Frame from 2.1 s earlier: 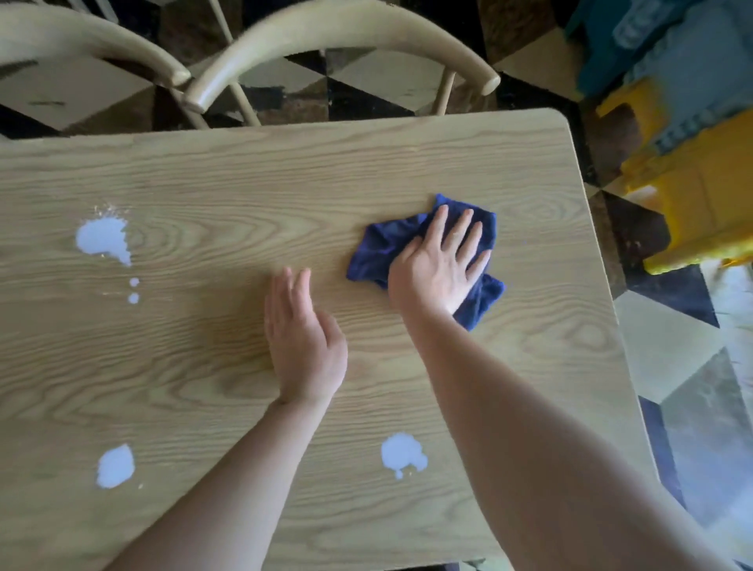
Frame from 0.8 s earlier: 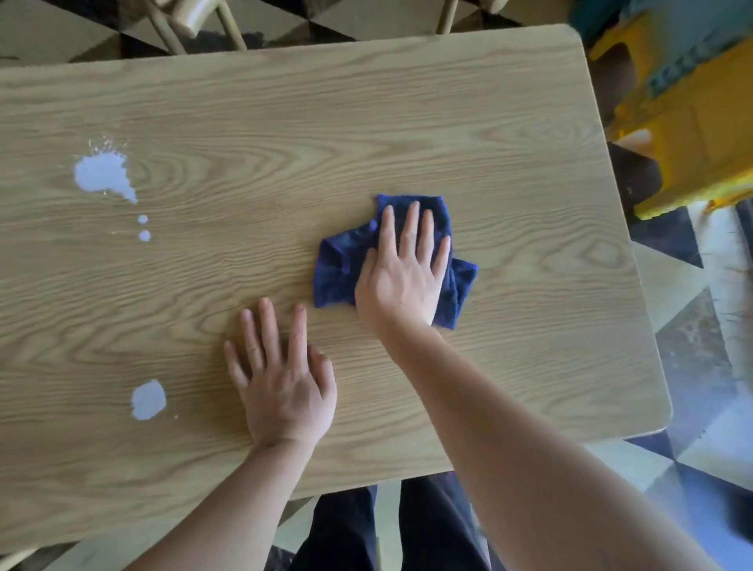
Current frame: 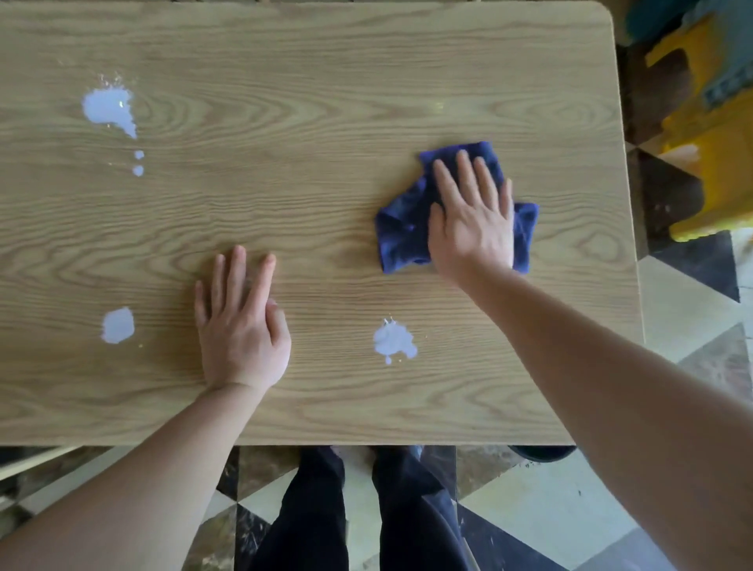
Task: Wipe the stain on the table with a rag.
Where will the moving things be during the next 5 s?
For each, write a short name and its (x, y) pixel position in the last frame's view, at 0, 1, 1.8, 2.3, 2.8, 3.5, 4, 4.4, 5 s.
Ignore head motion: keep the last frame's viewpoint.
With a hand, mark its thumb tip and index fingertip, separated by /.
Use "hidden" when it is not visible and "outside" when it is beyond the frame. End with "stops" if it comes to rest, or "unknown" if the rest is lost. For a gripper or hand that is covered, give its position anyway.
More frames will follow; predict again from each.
blue cloth rag: (455, 214) (350, 345) (483, 352) (325, 384) (243, 250) (240, 79) (202, 46) (44, 40) (136, 81)
left hand: (265, 307)/(263, 257) (260, 292)/(263, 265) (257, 350)/(256, 308) (211, 350)/(225, 307) (48, 259)/(42, 221) (52, 220)/(41, 184) (60, 227)/(48, 187) stops
right hand: (438, 207)/(443, 164) (331, 354)/(310, 307) (470, 349)/(509, 313) (310, 373)/(360, 353) (229, 246)/(251, 200) (213, 62)/(228, 22) (182, 24)/outside (11, 41)/(1, 6) (119, 88)/(115, 64)

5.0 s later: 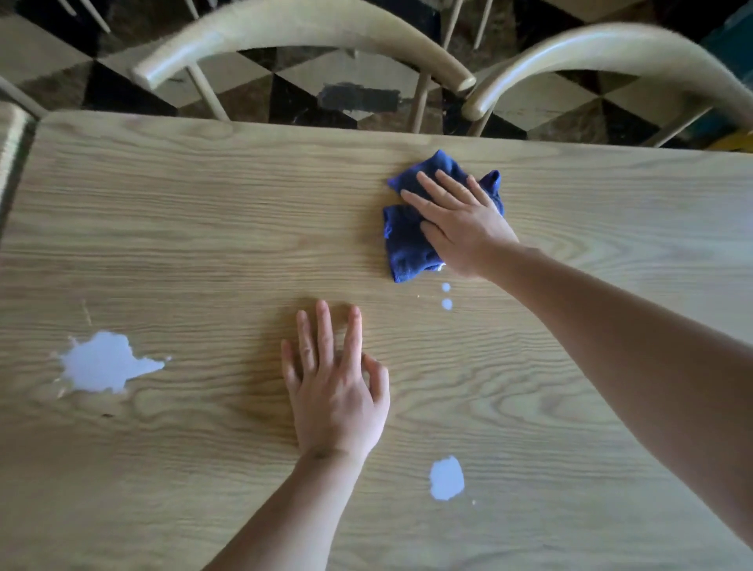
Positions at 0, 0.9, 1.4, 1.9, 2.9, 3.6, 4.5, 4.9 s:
blue cloth rag: (438, 214) (378, 297) (448, 335) (521, 324) (454, 345) (544, 371) (433, 540) (595, 517)
left hand: (365, 365)/(349, 314) (301, 416)/(295, 361) (314, 491)/(295, 439) (315, 492)/(295, 439) (314, 497)/(296, 441) (306, 503)/(296, 441) (316, 491)/(298, 441) (309, 494)/(298, 442)
right hand: (426, 223)/(408, 194) (362, 318)/(355, 272) (454, 356)/(418, 330) (514, 337)/(503, 291) (451, 359)/(490, 331) (553, 384)/(548, 334) (454, 548)/(417, 505) (582, 535)/(611, 488)

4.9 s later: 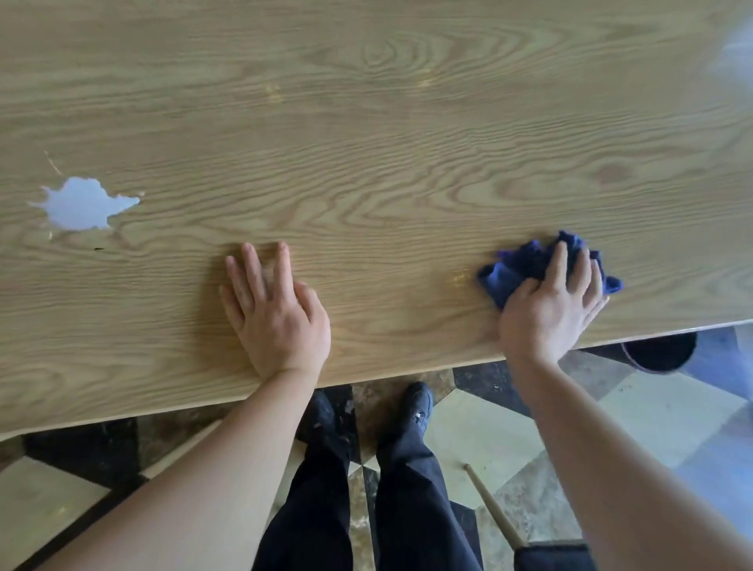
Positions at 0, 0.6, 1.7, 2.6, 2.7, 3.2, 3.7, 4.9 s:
blue cloth rag: (547, 273) (370, 354) (260, 308) (224, 45) (199, 22) outside (183, 63) (34, 204)
left hand: (295, 289)/(277, 249) (303, 281)/(279, 250) (153, 316)/(148, 262) outside outside outside outside outside
right hand: (536, 288)/(560, 248) (386, 360)/(361, 320) (252, 329)/(259, 276) (203, 35)/outside (177, 6)/outside outside (159, 67)/(177, 21) (13, 227)/(7, 172)

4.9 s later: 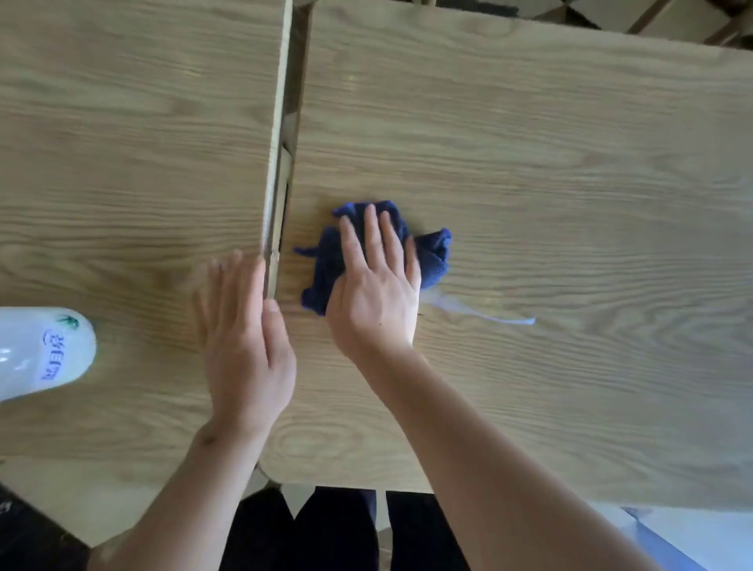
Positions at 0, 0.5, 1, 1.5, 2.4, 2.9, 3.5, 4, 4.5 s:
blue cloth rag: (371, 257) (529, 296) (351, 354) (594, 401) (584, 303) (402, 338) (599, 455) outside outside
left hand: (265, 303)/(256, 262) (280, 380)/(261, 336) (269, 386)/(261, 340) (275, 384)/(268, 344) (279, 386)/(263, 342) (277, 393)/(262, 341) (512, 478)/(512, 417) outside outside
right hand: (349, 277)/(351, 219) (525, 324)/(490, 283) (326, 386)/(321, 326) (566, 399)/(606, 367) (557, 310)/(582, 264) (382, 361)/(381, 310) (591, 473)/(592, 426) outside outside

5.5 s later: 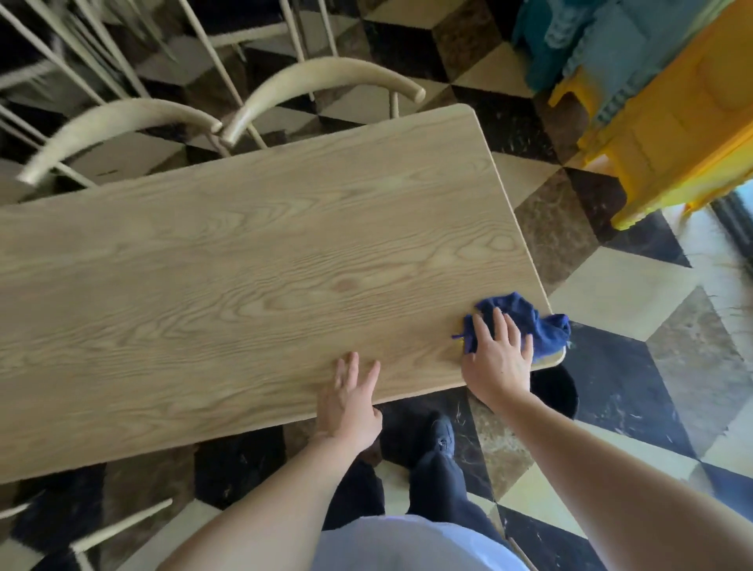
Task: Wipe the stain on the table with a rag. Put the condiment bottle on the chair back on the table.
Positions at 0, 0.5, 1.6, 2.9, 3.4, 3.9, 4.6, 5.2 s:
left hand: (374, 405)/(375, 358) (284, 483)/(275, 445) (369, 509)/(371, 499) outside outside outside outside outside
right hand: (470, 345)/(479, 315) (462, 435)/(468, 413) outside outside outside outside outside outside

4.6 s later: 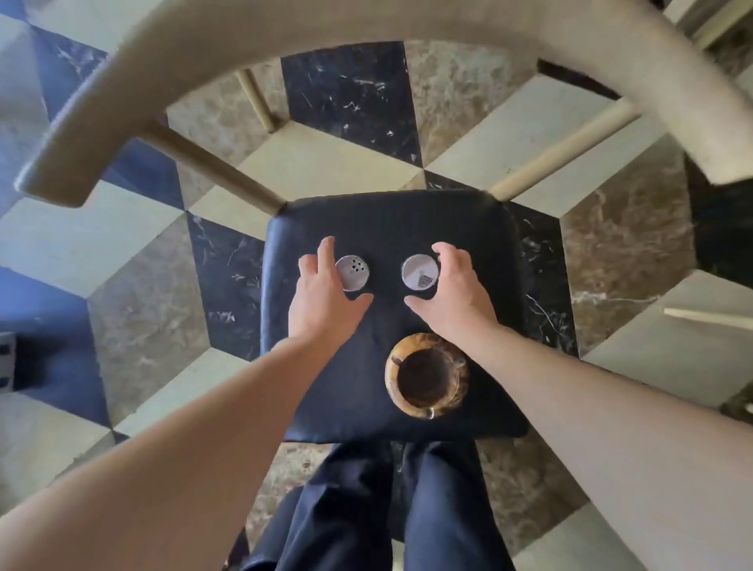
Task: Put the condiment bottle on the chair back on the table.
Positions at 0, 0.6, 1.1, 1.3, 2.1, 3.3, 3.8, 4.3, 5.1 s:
condiment shaker with large-holed metal lid: (352, 273) (356, 270) (210, 478) hidden outside outside outside outside outside
condiment shaker with fine-holed metal lid: (419, 272) (422, 274) (548, 450) outside outside outside outside outside outside
left hand: (368, 296)/(333, 241) (375, 281)/(347, 249) (282, 522)/(174, 397) unknown
right hand: (406, 298)/(434, 249) (406, 293)/(425, 253) (488, 501)/(559, 383) outside outside outside outside outside outside

